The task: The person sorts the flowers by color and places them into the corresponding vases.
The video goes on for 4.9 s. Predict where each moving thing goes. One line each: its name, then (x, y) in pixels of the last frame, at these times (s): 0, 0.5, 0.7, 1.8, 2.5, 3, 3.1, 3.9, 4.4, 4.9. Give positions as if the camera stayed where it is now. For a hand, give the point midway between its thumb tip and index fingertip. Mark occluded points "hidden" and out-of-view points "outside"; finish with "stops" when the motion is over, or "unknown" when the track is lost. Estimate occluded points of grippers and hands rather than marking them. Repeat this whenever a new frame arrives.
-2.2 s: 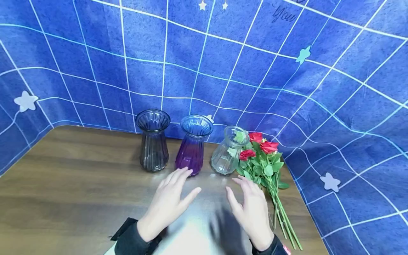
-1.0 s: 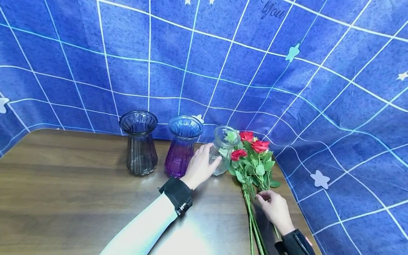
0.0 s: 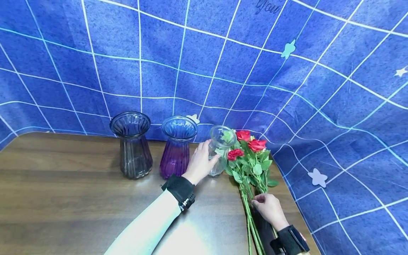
red carnation: (246, 183) (246, 182) (246, 183) (256, 177) (284, 137) (295, 100) (294, 95) (303, 59) (301, 56) (292, 60)
right hand: (249, 201) (249, 201) (249, 201) (256, 195) (270, 160) (275, 128) (274, 123) (274, 91) (270, 86) (266, 90)

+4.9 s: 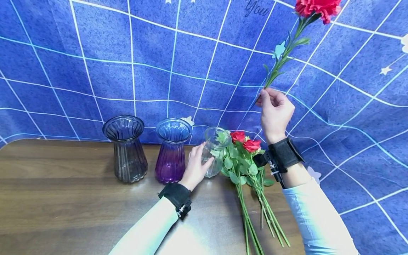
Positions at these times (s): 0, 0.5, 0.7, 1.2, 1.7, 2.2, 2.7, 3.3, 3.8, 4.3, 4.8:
red carnation: (281, 60) (275, 62) (273, 64) (267, 70) (263, 77) (257, 87) (250, 98) (241, 110) (236, 115) (237, 121) (240, 123)
right hand: (258, 90) (253, 91) (251, 92) (247, 97) (243, 103) (238, 111) (232, 119) (224, 129) (220, 133) (219, 133) (226, 132)

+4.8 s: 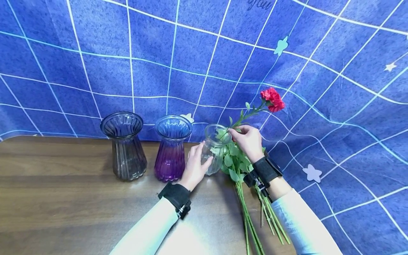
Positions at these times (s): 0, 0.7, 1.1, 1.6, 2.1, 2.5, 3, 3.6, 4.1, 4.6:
right hand: (226, 129) (231, 135) (236, 141) (248, 152) (259, 168) (255, 179) (254, 181) (254, 185) (256, 182) (255, 179)

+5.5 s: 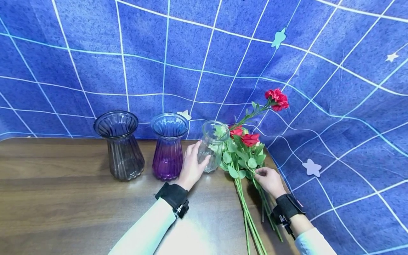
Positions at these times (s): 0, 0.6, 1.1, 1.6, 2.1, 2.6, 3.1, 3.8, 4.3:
red rose: (254, 165) (253, 166) (254, 161) (272, 144) (301, 126) (310, 103) (299, 76) (272, 56) (263, 50)
right hand: (251, 174) (250, 172) (256, 169) (270, 160) (292, 144) (300, 122) (286, 96) (260, 73) (251, 66)

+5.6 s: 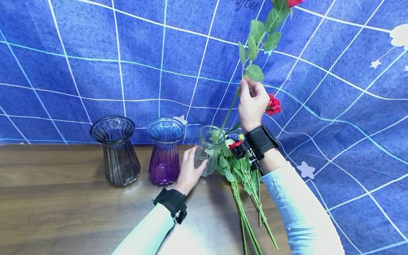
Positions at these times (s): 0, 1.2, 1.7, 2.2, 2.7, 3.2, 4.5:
red rose: (250, 65) (236, 88) (232, 98) (227, 105) (224, 111) (233, 112) (241, 123)
right hand: (238, 79) (223, 106) (218, 117) (216, 122) (216, 123) (219, 125) (240, 144)

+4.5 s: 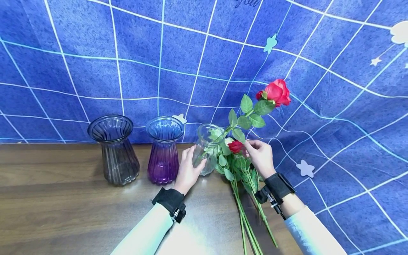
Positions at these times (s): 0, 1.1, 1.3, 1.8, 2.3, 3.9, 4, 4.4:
red rose: (246, 174) (246, 174) (247, 172) (247, 172) (255, 168) (281, 121) (278, 116) (273, 93)
right hand: (239, 143) (244, 177) (241, 178) (243, 178) (252, 173) (269, 128) (266, 123) (258, 103)

